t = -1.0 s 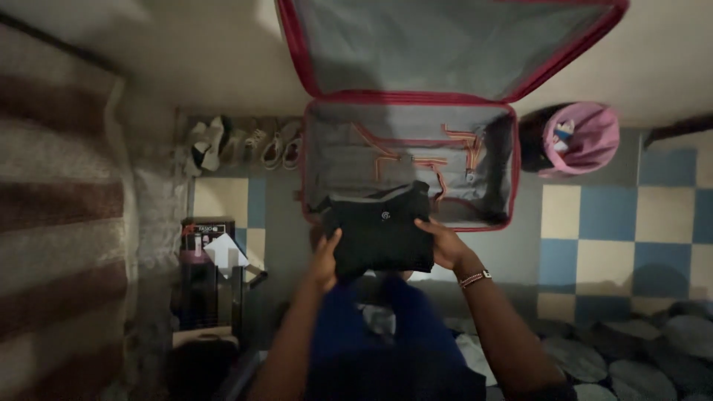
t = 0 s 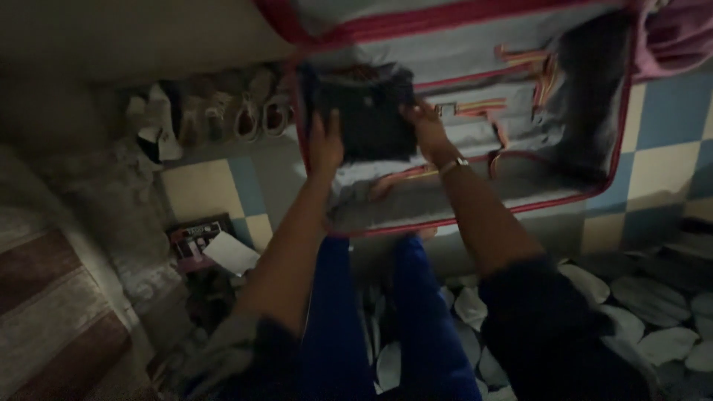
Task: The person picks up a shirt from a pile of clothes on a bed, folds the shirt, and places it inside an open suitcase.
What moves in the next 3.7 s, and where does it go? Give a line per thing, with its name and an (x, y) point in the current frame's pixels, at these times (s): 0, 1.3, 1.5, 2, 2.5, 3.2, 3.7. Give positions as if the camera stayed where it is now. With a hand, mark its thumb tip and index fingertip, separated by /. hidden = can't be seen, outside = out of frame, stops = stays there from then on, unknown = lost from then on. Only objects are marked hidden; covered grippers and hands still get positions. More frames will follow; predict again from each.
left hand: (334, 113)/(320, 106) (376, 126)/(350, 85) (378, 116)/(344, 80) (377, 116)/(355, 77) (385, 122)/(370, 80) (356, 106)/(333, 77) (372, 114)/(359, 79)
right hand: (402, 111)/(399, 104) (394, 81)/(399, 80) (397, 81)/(400, 75) (401, 75)/(400, 73) (380, 119)/(396, 87) (373, 109)/(386, 72) (374, 112)/(394, 73)

